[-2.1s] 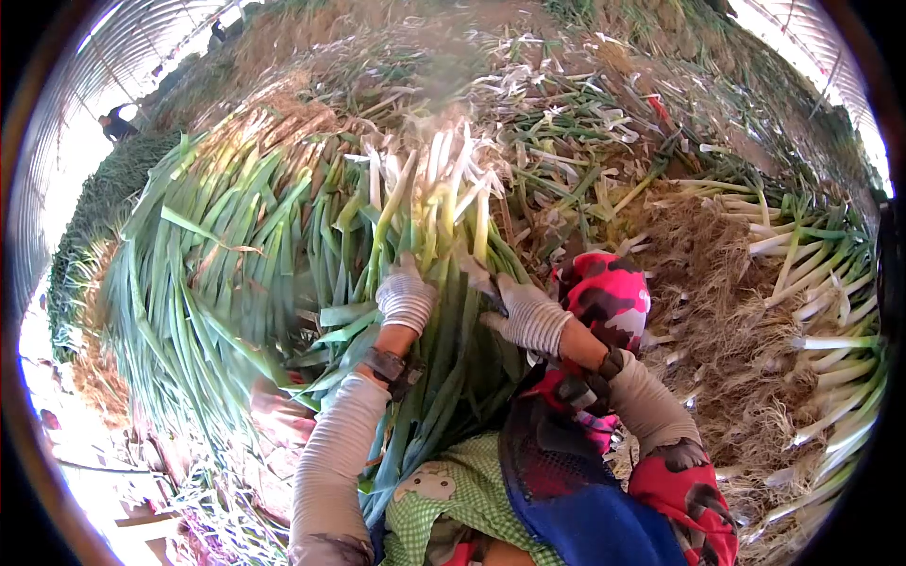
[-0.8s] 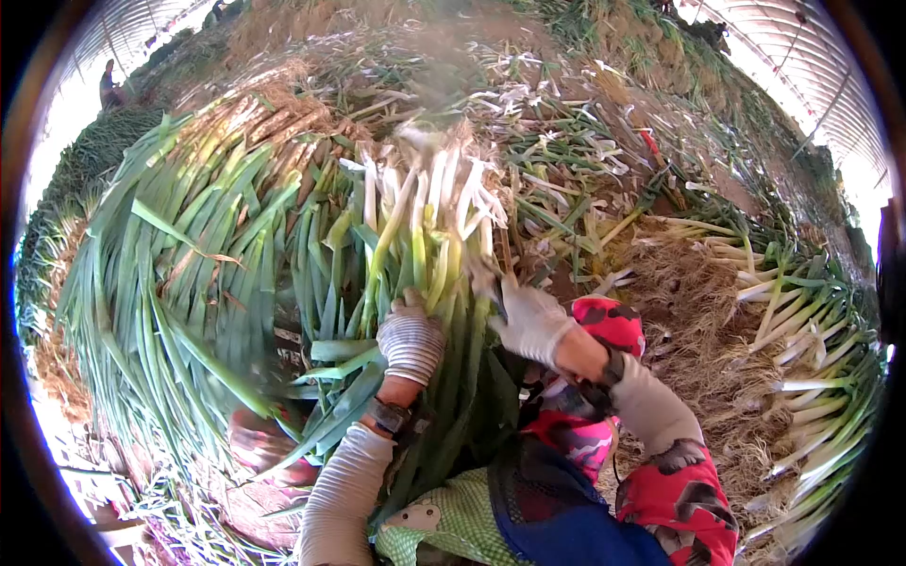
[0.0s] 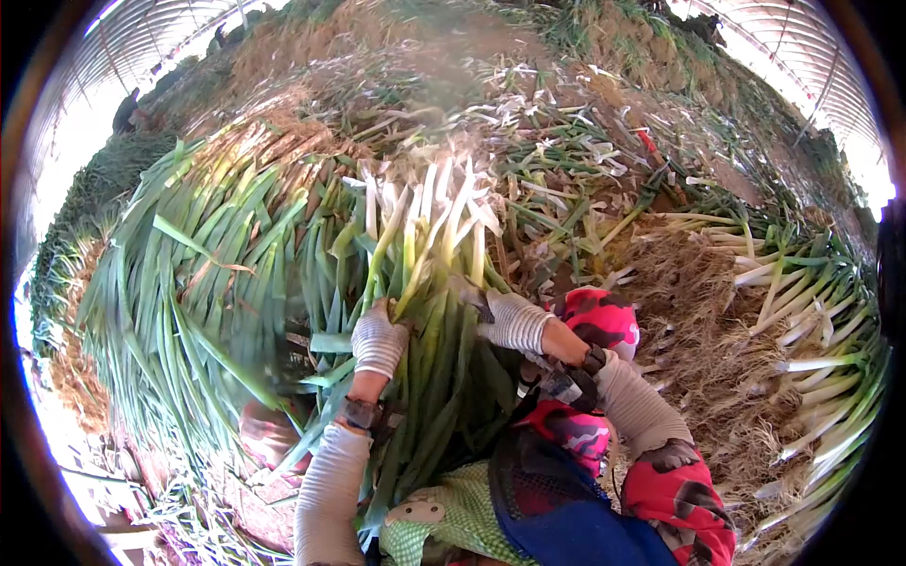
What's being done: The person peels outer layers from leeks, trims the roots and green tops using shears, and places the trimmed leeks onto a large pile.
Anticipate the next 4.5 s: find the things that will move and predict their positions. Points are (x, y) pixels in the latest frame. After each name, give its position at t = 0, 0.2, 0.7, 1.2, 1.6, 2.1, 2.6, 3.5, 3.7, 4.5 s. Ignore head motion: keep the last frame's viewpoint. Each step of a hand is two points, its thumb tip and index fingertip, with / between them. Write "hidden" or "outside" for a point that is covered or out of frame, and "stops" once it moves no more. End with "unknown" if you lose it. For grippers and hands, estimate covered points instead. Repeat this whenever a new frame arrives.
metal shears: (469, 293) (465, 279) (422, 238) (418, 246) (445, 220) (466, 310) (454, 295) (432, 231) (423, 213) (455, 310)
bunch of leeks: (423, 275) (428, 274) (447, 267) (447, 267) (447, 267) (447, 267) hidden hidden hidden hidden
bunch of leeks: hidden hidden (309, 221) (306, 229) (296, 245) (383, 288) (393, 276) (387, 260) (387, 263) (397, 301)
left hand: (406, 321)/(389, 303) (434, 316)/(423, 306) (328, 250)/(309, 247) (310, 260)/(295, 256) (291, 312)/(262, 273) (396, 335)/(371, 310) (407, 328)/(376, 290) (403, 326)/(383, 291) (405, 326)/(383, 293) (468, 364)/(469, 338)
right hand: (479, 328)/(491, 296) (472, 317)/(478, 287) (427, 272)/(443, 248) (433, 282)/(444, 259) (447, 262)/(464, 237) (493, 357)/(503, 321) (474, 329)/(482, 305) (451, 256)/(443, 241) (448, 237)/(439, 223) (494, 348)/(492, 324)

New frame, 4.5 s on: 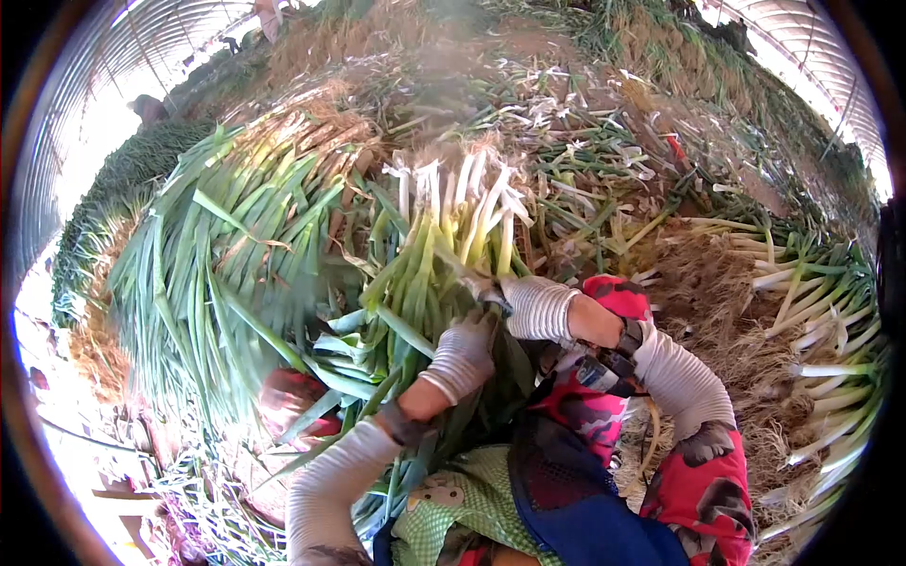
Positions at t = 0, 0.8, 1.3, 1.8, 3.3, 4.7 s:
metal shears: (478, 286) (479, 288) (513, 314) (477, 261) (499, 257) (449, 217)
bunch of leeks: (425, 276) (419, 269) (464, 268) (449, 262) (452, 276) (415, 256)
left hand: (488, 340)/(490, 316) (428, 284)/(400, 281) (476, 295)/(452, 286) (472, 300)/(445, 284) (472, 346)/(465, 327) (424, 310)/(409, 283)
right hand: (513, 324)/(513, 301) (507, 331)/(509, 305) (543, 353)/(549, 322) (501, 291)/(507, 271) (518, 294)/(523, 273) (459, 240)/(469, 238)

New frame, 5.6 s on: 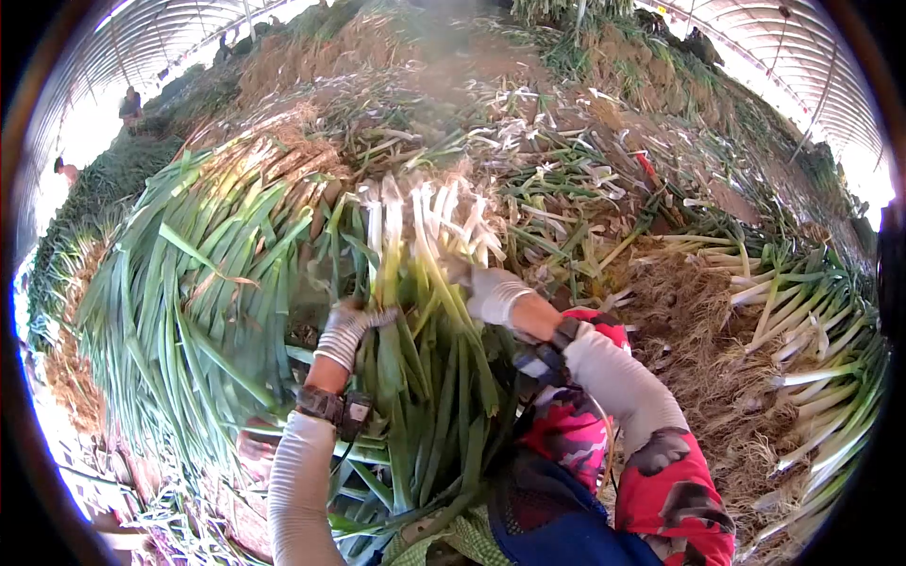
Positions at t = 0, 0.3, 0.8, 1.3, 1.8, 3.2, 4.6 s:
metal shears: (459, 272) (502, 301) (485, 337) (451, 244) (463, 292) (377, 265) (442, 297)
bunch of leeks: (411, 290) (444, 300) (445, 299) (436, 289) (429, 286) (416, 265) hidden
bunch of leeks: hidden hidden hidden hidden hidden (287, 248) (427, 294)
left hand: (391, 316)/(367, 299) (444, 327)/(418, 306) (455, 329)/(431, 318) (465, 336)/(450, 320) (453, 323)/(438, 314) (289, 285)/(266, 269) (442, 355)/(413, 328)
right hand: (477, 301)/(477, 285) (521, 338)/(532, 313) (510, 368)/(517, 343) (459, 265)/(470, 259) (487, 316)/(489, 300) (402, 304)/(403, 285) (463, 327)/(470, 311)

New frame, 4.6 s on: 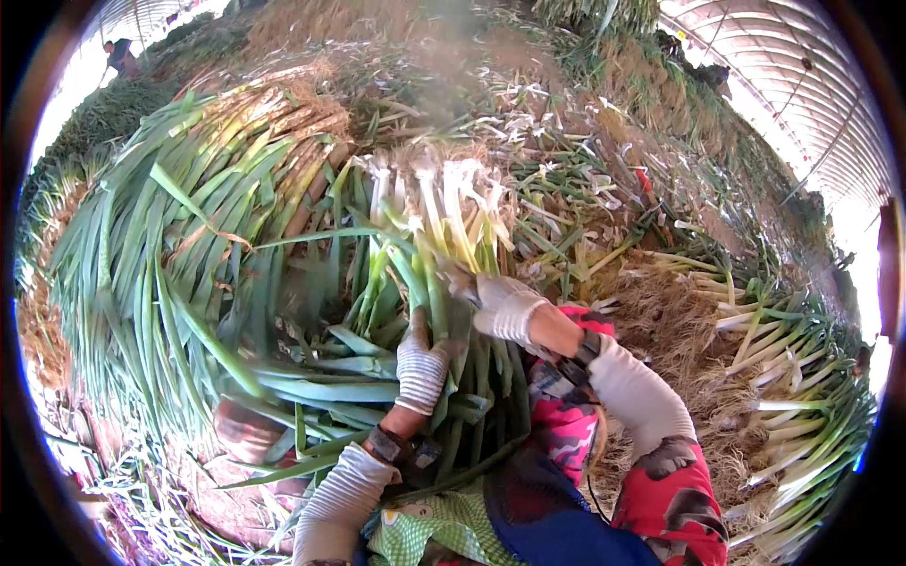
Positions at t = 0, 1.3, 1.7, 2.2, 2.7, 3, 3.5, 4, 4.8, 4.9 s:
metal shears: (462, 283) (425, 219) (438, 243) (448, 294) (393, 285) (420, 254) (390, 271) (403, 280) (421, 284) (465, 277)
bunch of leeks: (428, 276) (428, 278) (427, 275) (415, 300) (405, 276) stops
long leek with brownish skin: hidden hidden hidden hidden hidden (251, 159) (284, 245) (317, 268) (342, 223) (351, 239)
left hand: (452, 342)/(422, 311) (452, 330)/(414, 309) (453, 331)/(413, 308) (435, 386)/(398, 338) (281, 218)/(255, 174) (255, 201)/(239, 163) (272, 285)/(256, 273) (311, 302)/(298, 298) (343, 252)/(331, 242) (366, 259)/(355, 253)
right hand: (482, 316)/(487, 301) (436, 239)/(446, 233) (453, 269)/(445, 260) (465, 339)/(476, 317) (413, 322)/(417, 280) (419, 291)/(426, 256) (404, 308)/(412, 276) (428, 325)/(433, 291) (449, 329)/(465, 293) (472, 323)/(490, 289)

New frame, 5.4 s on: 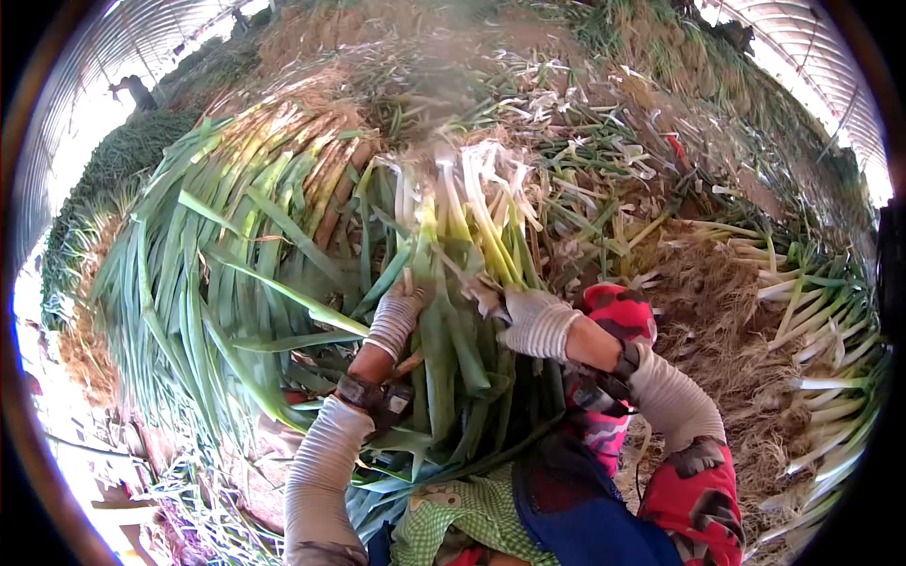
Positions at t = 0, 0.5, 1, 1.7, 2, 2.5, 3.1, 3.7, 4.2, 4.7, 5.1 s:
metal shears: (480, 291) (462, 224) (455, 220) (511, 241) (489, 228) (476, 230) (469, 253) (478, 275) (512, 284) (490, 280) (469, 222)
long leek with brownish skin: (429, 269) (437, 259) (425, 256) (452, 271) (454, 301) (438, 282) (438, 282) (438, 282) (438, 282) hidden hidden
bunch of leeks: hidden hidden hidden hidden hidden (297, 206) (301, 231) (339, 255) (413, 266) (434, 277) (418, 261)
left hand: (430, 287)/(419, 282) (437, 287)/(428, 277) (420, 285)/(417, 284) (465, 330)/(438, 301) (451, 349)/(436, 320) (296, 230)/(273, 203) (296, 281)/(291, 259) (338, 284)/(321, 275) (421, 319)/(397, 287) (438, 317)/(404, 286) (438, 318)/(389, 276)
right hand: (507, 332)/(518, 305) (473, 244)/(481, 242) (464, 248)/(461, 232) (525, 276)/(536, 268) (493, 266)/(505, 252) (472, 273)/(489, 246) (473, 298)/(482, 262) (490, 306)/(494, 281) (522, 333)/(538, 295) (505, 311)/(516, 296) (482, 248)/(493, 239)

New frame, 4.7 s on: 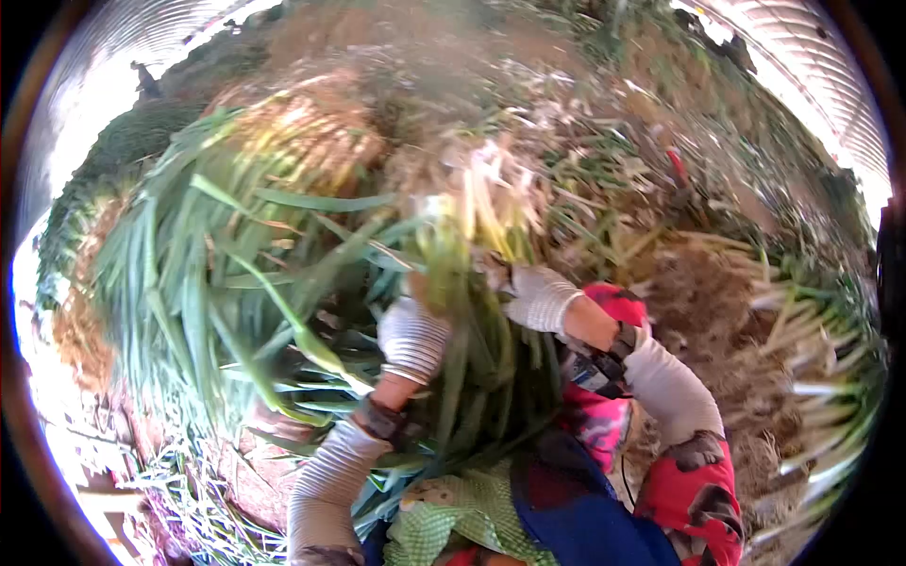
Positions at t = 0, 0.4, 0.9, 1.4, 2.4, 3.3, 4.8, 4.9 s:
metal shears: (495, 275) (476, 221) (484, 249) (533, 287) (474, 267) (455, 204) (541, 298) (538, 303)
bunch of leeks: (442, 269) (427, 253) (419, 252) (458, 256) (414, 233) (413, 255) (455, 251) (433, 251)
left hand: (444, 308)/(413, 276) (445, 308)/(399, 266) (424, 274)/(400, 261) (454, 315)/(438, 274) (400, 297)/(391, 244) (409, 325)/(398, 279) (464, 285)/(438, 252) (429, 280)/(417, 256)
right hand: (509, 304)/(519, 291) (487, 246)/(497, 238) (503, 288)/(508, 267) (550, 320)/(562, 289) (489, 297)/(496, 276) (448, 214)/(471, 217) (549, 331)/(566, 305) (544, 336)/(560, 310)

